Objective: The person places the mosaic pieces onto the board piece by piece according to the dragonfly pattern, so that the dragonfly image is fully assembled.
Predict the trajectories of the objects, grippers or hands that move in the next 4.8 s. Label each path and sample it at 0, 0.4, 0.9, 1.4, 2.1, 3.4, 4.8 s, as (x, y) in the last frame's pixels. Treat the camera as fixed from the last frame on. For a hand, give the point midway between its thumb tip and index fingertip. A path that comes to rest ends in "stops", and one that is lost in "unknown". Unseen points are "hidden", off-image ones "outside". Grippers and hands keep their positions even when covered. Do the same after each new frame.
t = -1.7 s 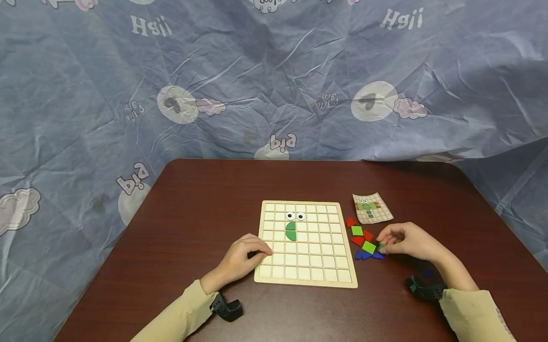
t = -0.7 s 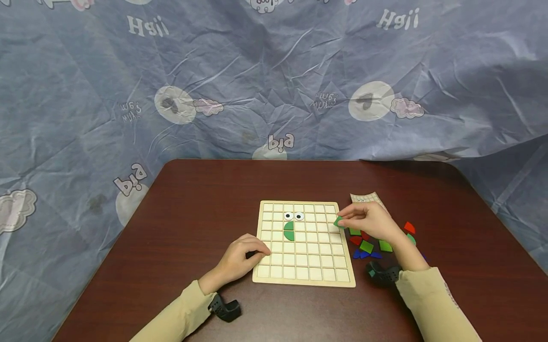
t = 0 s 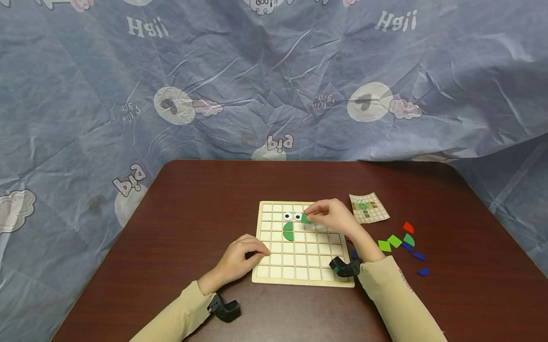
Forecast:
dark green quarter-circle tile: (306, 219) (300, 223) stops
right hand: (312, 216) (306, 220) (304, 223) (304, 225) (313, 220) (381, 227) (414, 234)

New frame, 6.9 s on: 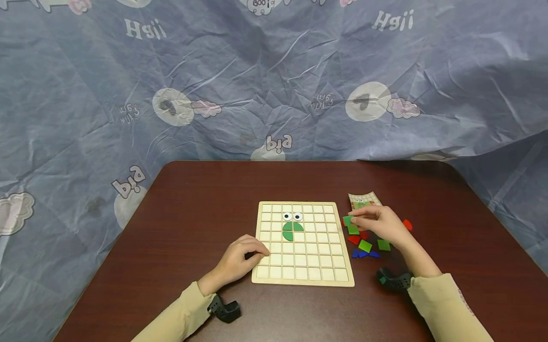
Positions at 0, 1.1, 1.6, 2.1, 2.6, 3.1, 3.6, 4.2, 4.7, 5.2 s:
dark green quarter-circle tile: (348, 220) (302, 231) (298, 236) stops
right hand: (357, 217) (312, 227) (309, 233) (307, 234) (310, 232) (332, 219) (355, 221) (360, 228) stops

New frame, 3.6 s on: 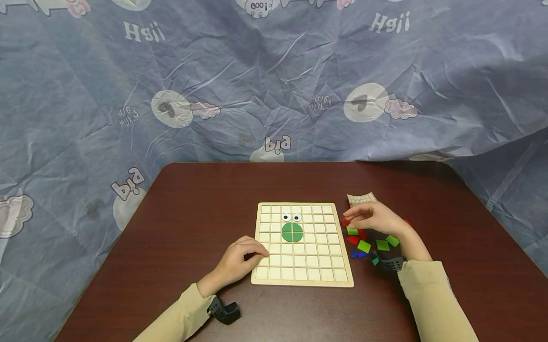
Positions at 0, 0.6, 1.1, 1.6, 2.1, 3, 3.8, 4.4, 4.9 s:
lime green square tile: (352, 231) (352, 231) (352, 230) (354, 227) (342, 221) (314, 222) (309, 227) stops
right hand: (353, 222) (359, 228) (358, 229) (358, 227) (349, 221) (323, 218) (317, 224) stops

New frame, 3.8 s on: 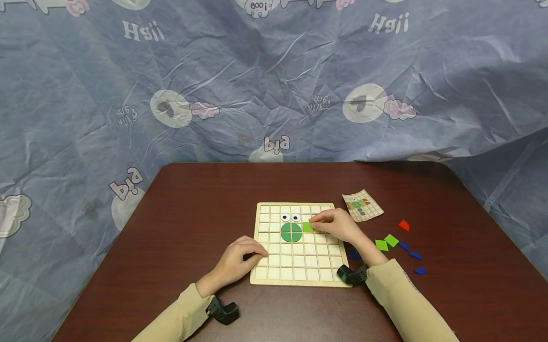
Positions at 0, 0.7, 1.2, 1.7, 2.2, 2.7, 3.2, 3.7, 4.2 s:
right hand: (316, 224) (316, 225) (316, 225) (334, 211) (375, 201) (402, 208) (407, 217) (408, 220) (404, 220)

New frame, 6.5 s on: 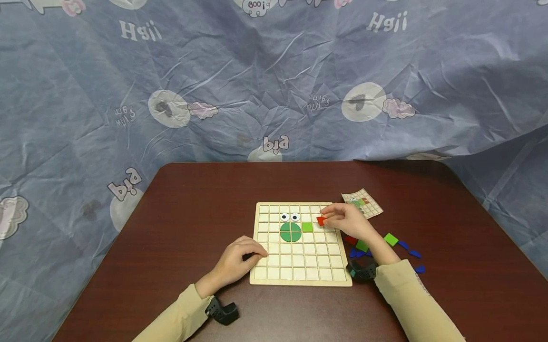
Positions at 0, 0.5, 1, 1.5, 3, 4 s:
right hand: (329, 218) (324, 225) (324, 227) (326, 227) (395, 233) (393, 234)

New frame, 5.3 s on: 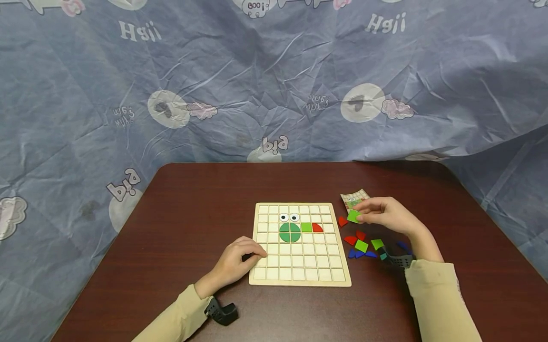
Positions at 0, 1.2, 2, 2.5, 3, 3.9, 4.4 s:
lime green square tile: (354, 217) (309, 236) stops
right hand: (362, 215) (319, 233) (316, 234) (316, 236) (335, 223) (346, 219) (345, 221)

